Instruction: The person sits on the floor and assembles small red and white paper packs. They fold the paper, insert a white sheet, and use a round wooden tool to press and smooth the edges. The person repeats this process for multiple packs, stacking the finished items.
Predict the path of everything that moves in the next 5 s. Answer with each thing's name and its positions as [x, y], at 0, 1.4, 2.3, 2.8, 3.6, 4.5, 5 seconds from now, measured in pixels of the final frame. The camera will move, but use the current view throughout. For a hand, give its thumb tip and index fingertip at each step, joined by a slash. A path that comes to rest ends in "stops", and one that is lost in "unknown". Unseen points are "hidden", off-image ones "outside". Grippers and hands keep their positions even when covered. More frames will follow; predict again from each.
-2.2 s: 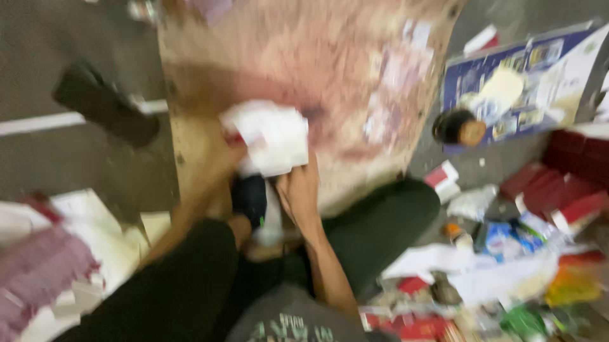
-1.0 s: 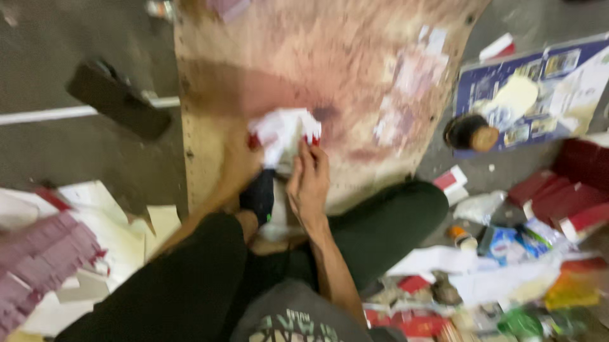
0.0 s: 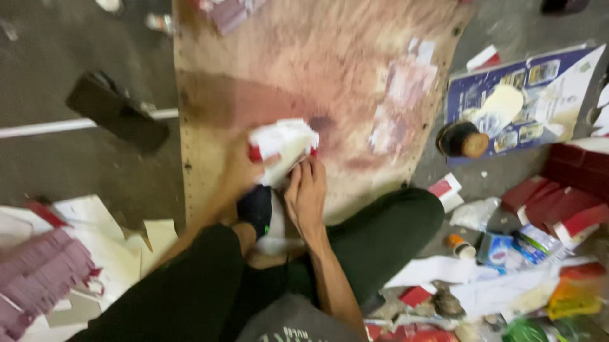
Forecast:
stack of red and white paper pack blanks: [284, 147] [287, 147] [286, 146] [277, 147] [270, 137] [286, 149] [297, 150]
left hand: [268, 147]/[258, 126] [266, 139]/[249, 135] [264, 140]/[248, 136] [273, 154]/[262, 133] [268, 148]/[258, 132] [284, 164]/[273, 148] [277, 158]/[272, 138]
right hand: [296, 167]/[298, 157] [292, 172]/[301, 153] [290, 172]/[298, 154] [289, 169]/[295, 160] [286, 173]/[293, 157] [291, 171]/[296, 162] [300, 165]/[314, 151]

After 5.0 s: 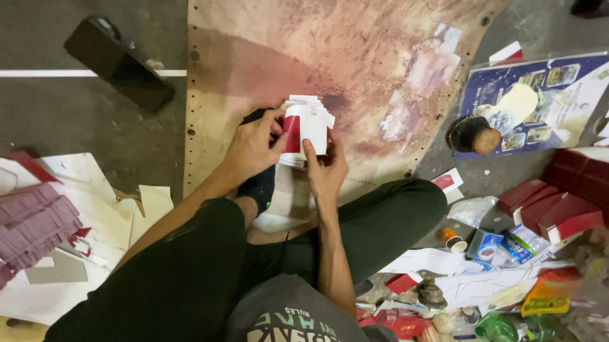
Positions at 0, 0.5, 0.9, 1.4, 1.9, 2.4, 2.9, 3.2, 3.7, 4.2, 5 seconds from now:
stack of red and white paper pack blanks: [305, 128] [308, 122] [297, 124] [295, 130] [294, 126] [317, 106] [302, 124] [324, 116] [320, 119] [319, 109] [309, 105]
left hand: [284, 135]/[282, 114] [293, 140]/[303, 119] [292, 156]/[302, 118] [289, 153]/[290, 101] [289, 114]/[292, 76] [277, 102]/[276, 79] [302, 130]/[309, 121] [311, 136]/[319, 97] [312, 143]/[326, 85] [294, 147]/[322, 99] [300, 135]/[304, 93]
right hand: [307, 144]/[322, 131] [315, 144]/[319, 113] [328, 86]/[328, 83] [311, 102]/[343, 79] [297, 137]/[313, 112] [317, 136]/[346, 102] [323, 119]/[326, 103] [391, 112]/[367, 79] [369, 142]/[350, 89] [282, 154]/[315, 116] [369, 97]/[361, 75]

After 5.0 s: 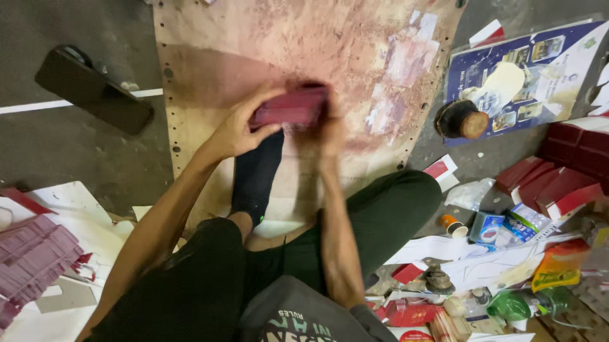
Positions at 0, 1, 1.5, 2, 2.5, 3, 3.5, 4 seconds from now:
stack of red and white paper pack blanks: [290, 108] [278, 119] [281, 120] [282, 123] [270, 129] [302, 107] [301, 106] [298, 129]
left hand: [285, 139]/[284, 96] [277, 120]/[271, 92] [268, 106]/[270, 94] [272, 111]/[273, 106] [275, 129]/[278, 108] [306, 96]/[301, 71] [302, 103]/[294, 86] [294, 129]/[298, 112]
right hand: [349, 94]/[340, 71] [276, 122]/[312, 83] [280, 136]/[301, 88] [281, 127]/[315, 99] [286, 134]/[292, 109] [324, 81]/[344, 61] [392, 109]/[360, 117] [317, 122]/[315, 114]

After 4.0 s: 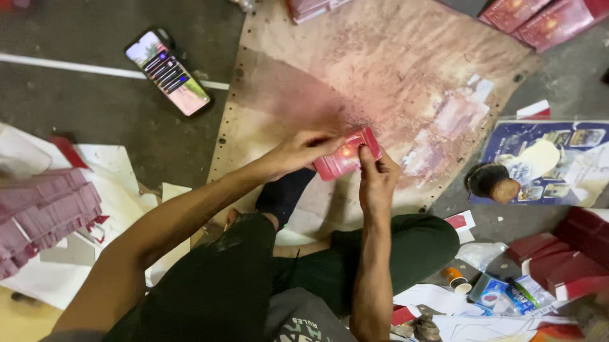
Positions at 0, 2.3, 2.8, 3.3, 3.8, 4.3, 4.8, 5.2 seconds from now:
stack of red and white paper pack blanks: [346, 154] hidden outside stops
black smartphone: [167, 73] [167, 73] [167, 75] [131, 130] [123, 140] stops
stack of white die-cut cards with red panel: hidden outside outside outside outside [321, 142] [347, 126] [347, 138]
right hand: [358, 150]/[356, 141] [377, 126]/[401, 107] [369, 124]/[386, 104] [268, 4]/outside outside [312, 169]/[354, 134] [339, 127]/[385, 100] [346, 127]/[374, 108]

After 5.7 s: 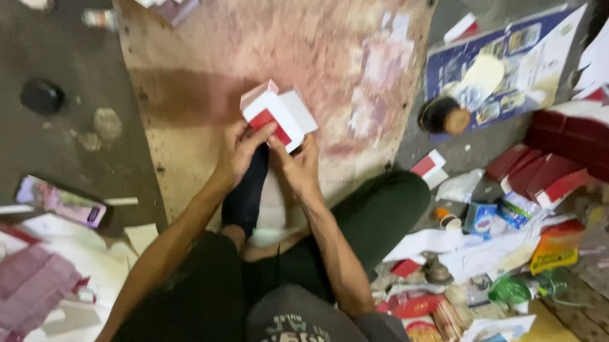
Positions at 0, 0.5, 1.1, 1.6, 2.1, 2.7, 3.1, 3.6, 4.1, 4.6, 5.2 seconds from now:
stack of white die-cut cards with red panel: [278, 117] [276, 129] [175, 116] [111, 132] [116, 119] stops
stack of red gold-printed pack blanks: hidden hidden hidden hidden outside [269, 117] [273, 117] [264, 136] [264, 134] [277, 96] [258, 118]
left hand: [266, 122]/[265, 108] [276, 149]/[278, 130] [185, 130]/[176, 123] [124, 139]/[95, 136] [228, 135]/[223, 117] [270, 138]/[273, 107] [262, 132]/[271, 103] [273, 127]/[284, 118] [271, 137]/[278, 125] [257, 140]/[264, 96] [272, 142]/[250, 96]
right hand: [274, 129]/[283, 118] [303, 137]/[296, 131] [312, 94]/[325, 61] unknown

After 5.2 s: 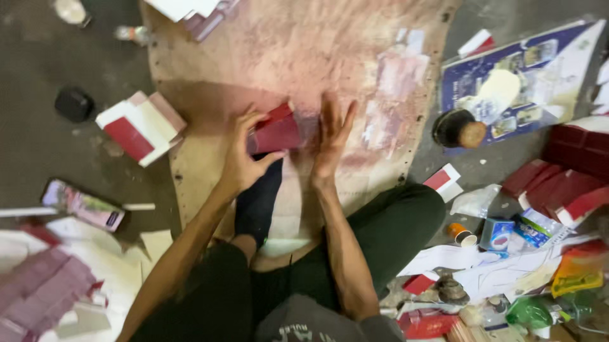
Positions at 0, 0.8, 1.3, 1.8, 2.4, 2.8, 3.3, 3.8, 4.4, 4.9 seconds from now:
stack of red gold-printed pack blanks: [276, 131] [280, 138] [276, 140] [280, 141] [283, 152] [289, 146] [285, 150] [290, 93] [310, 91] [324, 95]
left hand: [286, 154]/[266, 110] [279, 156]/[274, 122] [284, 151]/[270, 120] [264, 137]/[263, 118] [283, 145]/[288, 124] [287, 141]/[290, 124] [286, 143]/[291, 127] [264, 128]/[273, 99] [289, 104]/[300, 78] [318, 101]/[320, 87]
right hand: [279, 141]/[307, 75] [296, 137]/[310, 101] [283, 149]/[307, 113] [283, 144]/[321, 109] [290, 143]/[300, 118] [285, 134]/[295, 114] [288, 136]/[293, 111] [288, 109]/[303, 70] [324, 105]/[345, 74] [306, 102]/[358, 67]

